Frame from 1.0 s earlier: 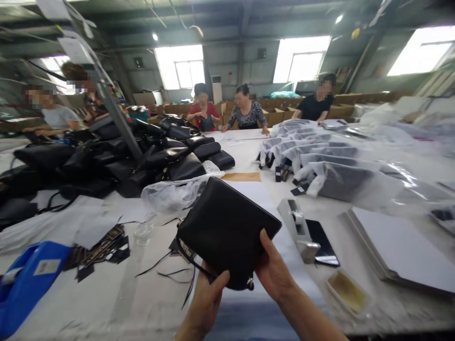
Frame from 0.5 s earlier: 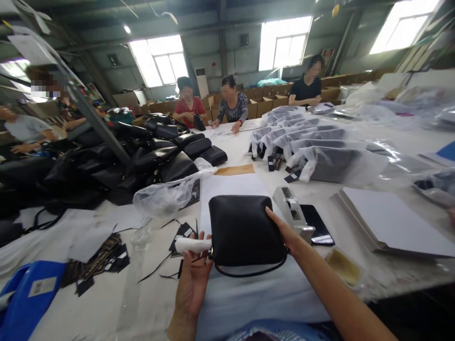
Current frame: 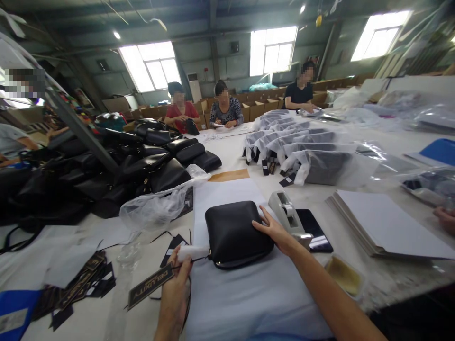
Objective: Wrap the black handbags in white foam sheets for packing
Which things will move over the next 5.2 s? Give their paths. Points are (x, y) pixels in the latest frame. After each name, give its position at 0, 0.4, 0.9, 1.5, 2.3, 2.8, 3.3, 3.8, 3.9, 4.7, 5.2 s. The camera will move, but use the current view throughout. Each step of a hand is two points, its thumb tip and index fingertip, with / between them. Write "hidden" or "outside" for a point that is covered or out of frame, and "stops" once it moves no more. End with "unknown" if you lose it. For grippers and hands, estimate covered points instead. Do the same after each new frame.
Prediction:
white foam sheet: (242, 270) (242, 270) (242, 270) (242, 270) (231, 207) (229, 203) (238, 218) (234, 222) stops
left hand: (189, 255)/(182, 248) (179, 260)/(158, 248) (237, 254)/(240, 231) (235, 254)/(239, 232) (240, 259)/(239, 235) (235, 256)/(237, 230) (221, 210)/(228, 209) (232, 238)/(233, 240) (231, 239)/(234, 239) (227, 244)/(236, 224) (237, 259)/(241, 240)
right hand: (254, 219)/(261, 205) (252, 222)/(256, 206) (305, 239)/(299, 229) (334, 251)/(330, 242) (233, 186)/(236, 184) (237, 181)/(236, 182) (258, 222)/(249, 221) (259, 225)/(249, 224) (262, 226)/(253, 227) (267, 230)/(257, 229) (278, 266)/(267, 261)

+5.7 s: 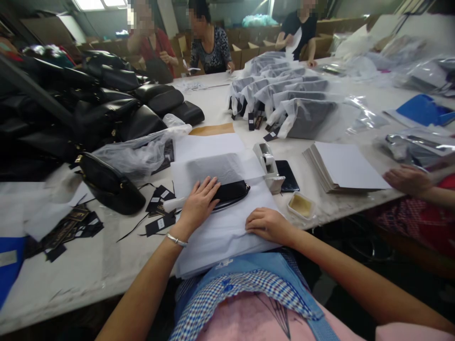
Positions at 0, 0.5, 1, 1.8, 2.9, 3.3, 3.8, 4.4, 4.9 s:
right hand: (248, 232)/(246, 233) (246, 232)/(246, 233) (245, 245)/(245, 245) (294, 209)/(295, 200) (252, 241)/(250, 242) (251, 234)/(249, 235) (248, 229)/(246, 231) (247, 244)/(243, 237) (248, 239)/(244, 237)

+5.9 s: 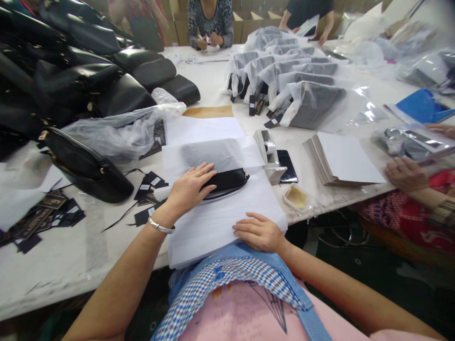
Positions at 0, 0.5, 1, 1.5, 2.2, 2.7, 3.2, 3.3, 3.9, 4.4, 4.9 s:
white foam sheet: (218, 207) (217, 207) (219, 206) (216, 199) (213, 170) stops
right hand: (241, 237)/(235, 238) (239, 229)/(238, 232) (237, 228)/(237, 231) (232, 191)/(235, 195) (219, 166)/(221, 156) (224, 157)/(225, 156) (223, 155)/(223, 151) (222, 155)/(222, 149) (222, 151)/(222, 145) (285, 153)/(284, 154) (282, 160)/(279, 163)

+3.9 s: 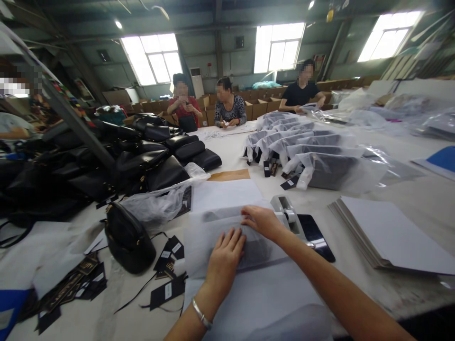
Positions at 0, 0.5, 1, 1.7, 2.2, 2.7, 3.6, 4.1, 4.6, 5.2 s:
black handbag: (237, 239) (233, 238) (233, 238) (232, 238) (236, 238) (235, 235) (232, 237) (232, 237) (231, 238) (225, 235)
white foam sheet: (235, 239) (235, 239) (234, 241) (234, 241) (236, 239) (235, 235) (233, 239) (233, 241) (230, 239) (225, 235)
piece of clear tape: hidden hidden (304, 240) (314, 262) (248, 219) (244, 212) hidden hidden hidden hidden
piece of clear tape: hidden hidden hidden hidden hidden hidden (310, 243) (311, 256) (260, 245) (208, 219)
left hand: (241, 251)/(247, 238) (238, 247)/(244, 231) (238, 247)/(243, 231) (237, 246)/(243, 231) (233, 246)/(243, 230) (234, 245)/(244, 229) (237, 246)/(243, 230) (238, 245)/(242, 230) (215, 231)/(221, 213) (214, 233)/(206, 206)
right hand: (242, 221)/(242, 215) (309, 229)/(309, 228) (307, 238)/(304, 239) (319, 260)/(317, 262) (249, 220)/(252, 220) (246, 208)/(253, 201) (315, 247)/(311, 244) (314, 257)/(312, 260) (265, 246)/(265, 248) (215, 227)/(219, 220)

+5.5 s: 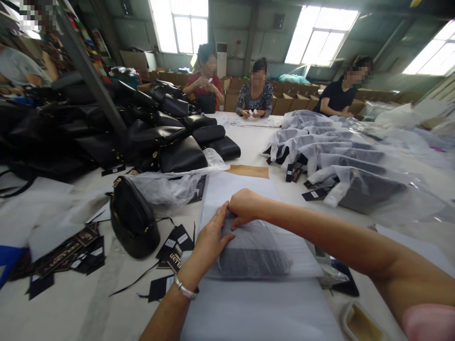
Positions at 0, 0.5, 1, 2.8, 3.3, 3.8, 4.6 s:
black handbag: (252, 244) (255, 251) (254, 245) (388, 201) outside stops
white foam sheet: (252, 244) (255, 250) (256, 246) (386, 198) outside stops
black handbag: (134, 217) (134, 217) (134, 217) (134, 217) (134, 217) (133, 221) (174, 241)
piece of clear tape: (230, 218) (237, 225) hidden hidden hidden hidden hidden
left hand: (231, 235)/(227, 202) (232, 223)/(233, 204) (248, 211)/(247, 199) (367, 186)/(364, 178) (338, 205)/(334, 182) (149, 206)/(117, 182) (172, 307)/(166, 270)
right hand: (230, 228)/(235, 212) (264, 229)/(261, 220) (267, 263)/(253, 243) (430, 197)/(430, 194) unknown

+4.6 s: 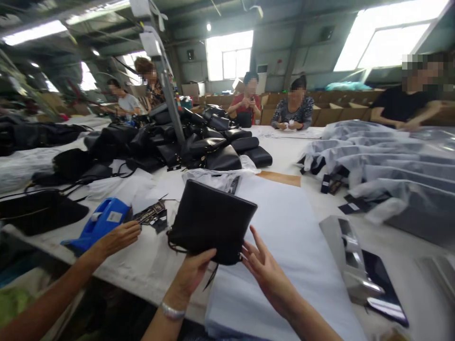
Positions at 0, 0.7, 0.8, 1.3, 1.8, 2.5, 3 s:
black handbag: (212, 222) (273, 238) (272, 236) (272, 236) (269, 232) (266, 234) (272, 242)
left hand: (213, 249)/(209, 230) (227, 232)/(224, 220) (229, 232)/(226, 223) (221, 230)/(205, 217) (285, 257)/(290, 234) (283, 256)/(289, 234) (274, 252)/(289, 234)
right hand: (253, 252)/(251, 228) (304, 230)/(294, 227) (302, 229)/(293, 225) (303, 232)/(309, 226) (307, 252)/(310, 236) outside/(402, 330) (299, 198)/(295, 196)

